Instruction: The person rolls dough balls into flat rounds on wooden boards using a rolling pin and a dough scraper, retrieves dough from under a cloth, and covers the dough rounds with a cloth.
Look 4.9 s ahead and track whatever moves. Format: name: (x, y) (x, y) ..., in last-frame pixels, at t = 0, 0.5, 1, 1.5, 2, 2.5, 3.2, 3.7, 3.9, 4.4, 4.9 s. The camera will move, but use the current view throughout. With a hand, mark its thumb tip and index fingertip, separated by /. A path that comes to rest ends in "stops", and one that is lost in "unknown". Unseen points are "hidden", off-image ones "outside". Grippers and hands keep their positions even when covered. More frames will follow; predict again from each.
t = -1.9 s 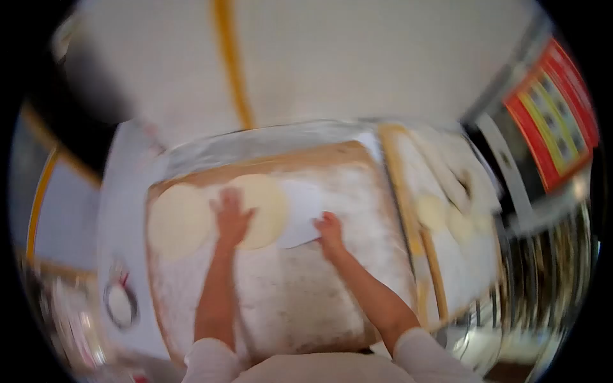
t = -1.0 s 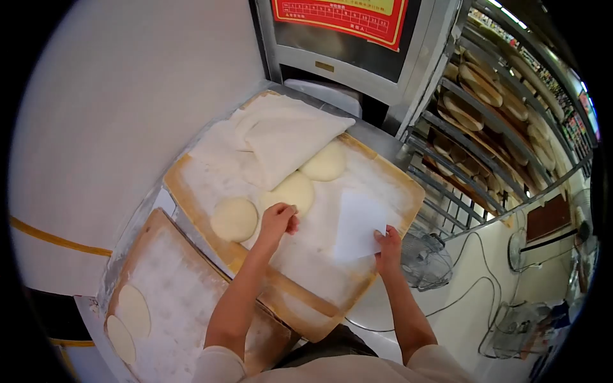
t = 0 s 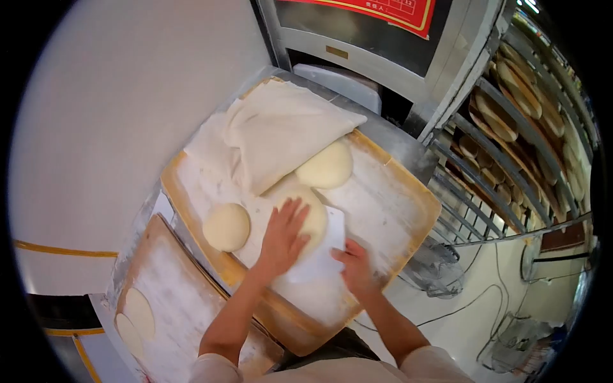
white plastic dough scraper: (321, 249) (307, 195) (375, 226) (291, 329) (282, 295) (298, 295) stops
wooden rolling pin: (273, 301) (273, 301) (273, 301) (273, 301) (273, 301) (269, 286) (209, 344) (211, 344) (210, 351) (205, 366) (204, 357)
pale dough round: (299, 220) (320, 238) (322, 236) (263, 302) (198, 347) (201, 346) (208, 347) stops
left hand: (306, 235)/(302, 205) (297, 236)/(290, 223) (296, 234)/(289, 220) (213, 312)/(229, 301) (175, 351)/(160, 338) (207, 352)/(190, 333) (194, 334)/(181, 316) (197, 329)/(184, 310) (199, 348)/(187, 329) outside/(178, 375) (201, 382)/(184, 373)
right hand: (331, 253)/(331, 237) (330, 200)/(319, 192) (389, 229)/(390, 218) (292, 314)/(287, 297) (291, 309)/(295, 298) (304, 330)/(298, 314) (237, 378)/(239, 370) (239, 373)/(246, 368) (240, 376)/(243, 371) (201, 364)/(190, 352) (190, 348)/(177, 335)

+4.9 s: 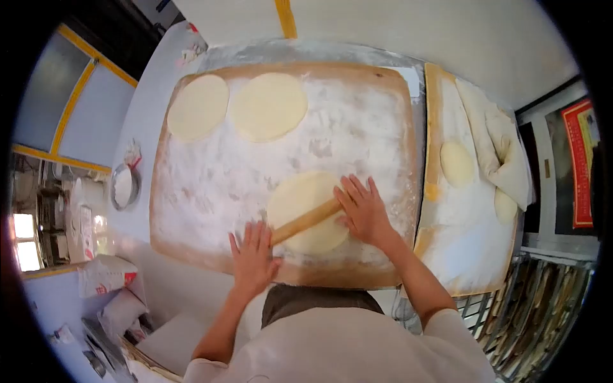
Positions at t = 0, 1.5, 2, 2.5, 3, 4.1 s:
wooden rolling pin: (306, 221) (356, 226) (328, 232) (319, 243) (327, 225) (292, 231)
left hand: (274, 246)/(261, 217) (399, 213)/(420, 194) (321, 233)/(341, 208) (339, 204)/(355, 185) (300, 188)/(313, 164) (250, 245)/(243, 221)
right hand: (336, 206)/(336, 180) (361, 278)/(373, 281) (323, 288)/(337, 288) (327, 294)/(342, 293) (358, 256)/(375, 241) (328, 214)/(322, 189)

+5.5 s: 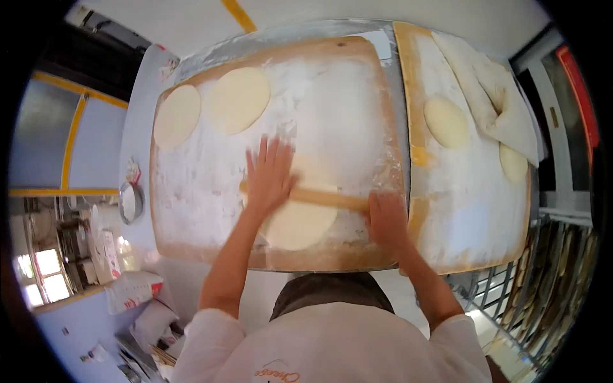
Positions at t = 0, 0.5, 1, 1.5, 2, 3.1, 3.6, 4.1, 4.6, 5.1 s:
wooden rolling pin: (316, 197) (279, 252) (315, 222) (264, 229) (302, 215) (299, 221) (285, 243) (286, 219) (327, 240) (323, 182)
left hand: (292, 176)/(286, 148) (264, 256)/(266, 230) (319, 226)/(325, 208) (257, 235)/(261, 208) (291, 206)/(300, 188) (258, 219)/(256, 191) (251, 267)/(242, 249) (268, 272)/(249, 245) (304, 282)/(293, 264) (322, 143)/(319, 115)
right hand: (367, 218)/(373, 195) (315, 292)/(322, 278) (316, 281)/(333, 260) (287, 281)/(296, 258) (316, 280)/(332, 259) (339, 238)/(351, 214) (334, 225)/(320, 205) (309, 187)/(297, 164) (363, 219)/(343, 200) (373, 214)/(379, 194)

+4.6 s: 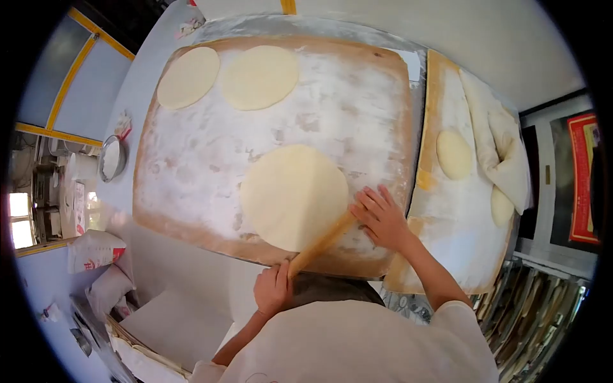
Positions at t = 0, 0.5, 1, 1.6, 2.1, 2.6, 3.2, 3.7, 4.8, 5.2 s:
white plastic dough scraper: (455, 247) (455, 247) (455, 247) (459, 250) (462, 230) (405, 201) (376, 206) (335, 211) (402, 119) (421, 163)
wooden rolling pin: (324, 242) (333, 184) (371, 212) (434, 220) stops
pale dough round: (294, 197) (294, 197) (294, 197) (294, 197) (294, 197) (296, 197) (294, 198) (292, 195) (358, 105) (355, 102)
left hand: (290, 280)/(284, 260) (343, 144)/(348, 117) (272, 210)/(278, 192) (434, 273)/(444, 253) (369, 216)/(369, 213) (270, 179)/(266, 176) (264, 183)/(266, 173) (265, 185)/(267, 174) (376, 102)/(374, 75) (382, 98)/(378, 72)
right hand: (365, 228)/(353, 206) (374, 225)/(384, 207) (365, 278)/(378, 272) (452, 264)/(452, 268) (463, 259)/(473, 250) (420, 222)/(421, 213) (383, 233)/(388, 219) (340, 231)/(344, 219) (403, 133)/(406, 126) (427, 184)/(433, 177)

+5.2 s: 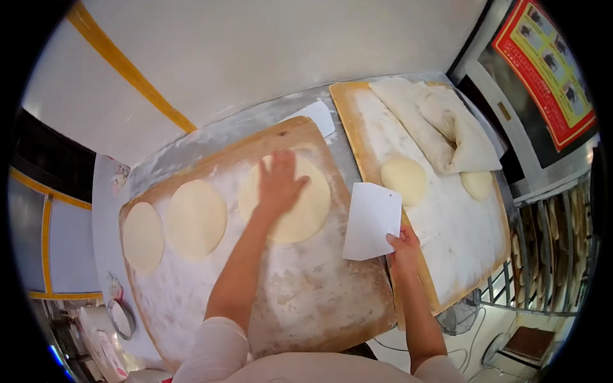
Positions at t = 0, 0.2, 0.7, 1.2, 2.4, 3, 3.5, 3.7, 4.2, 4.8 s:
white plastic dough scraper: (373, 221) (368, 229) (361, 234) (336, 298) stops
wooden rolling pin: (421, 263) (421, 263) (421, 263) (421, 263) (197, 248) (187, 259) (192, 240) (173, 245) (196, 255) (195, 229)
left hand: (306, 180)/(290, 156) (324, 187)/(310, 158) (279, 203)/(260, 175) (211, 190)/(195, 174) (185, 232)/(178, 213) (182, 287)/(171, 271) (200, 300)/(180, 272) (162, 256)/(141, 243) (167, 268)/(156, 254) (181, 220)/(175, 206)
right hand: (388, 238)/(391, 226) (384, 246)/(387, 234) (380, 251)/(384, 238) (425, 279)/(430, 262) (235, 275)/(225, 251) (205, 231)/(197, 224) (210, 210)/(195, 194) (181, 201)/(171, 184) (240, 250)/(236, 240) (232, 271)/(231, 244)

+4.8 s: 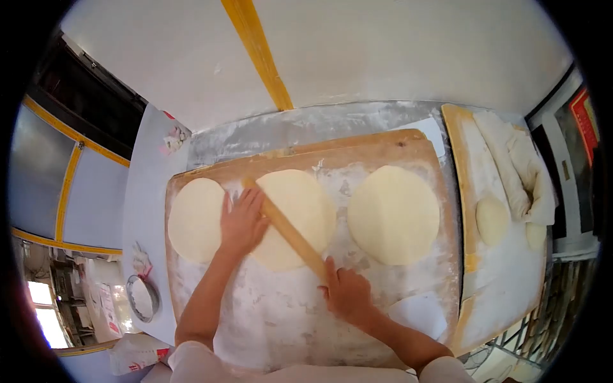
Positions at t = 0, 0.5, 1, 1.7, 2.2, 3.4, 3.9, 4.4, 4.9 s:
white plastic dough scraper: (420, 317) (420, 317) (420, 317) (420, 317) (420, 317) (425, 325) (410, 333) (466, 330) (525, 299)
wooden rolling pin: (290, 233) (273, 269) (270, 198) (311, 285) (419, 209) (498, 297) (498, 291) stops
left hand: (266, 216)/(260, 196) (248, 274)/(244, 247) (238, 210)/(230, 191) (264, 286)/(258, 273) (422, 196)/(419, 160) (429, 303)/(429, 293) (413, 318)/(408, 315) (495, 302)/(493, 297) (522, 279)/(516, 276)
right hand: (323, 287)/(332, 257) (325, 286)/(314, 267) (299, 195)/(297, 171) (366, 291)/(361, 274) (443, 256)/(446, 240) (493, 343)/(499, 333) (487, 328)/(492, 315) (482, 341)/(483, 329) (530, 308)/(533, 301)

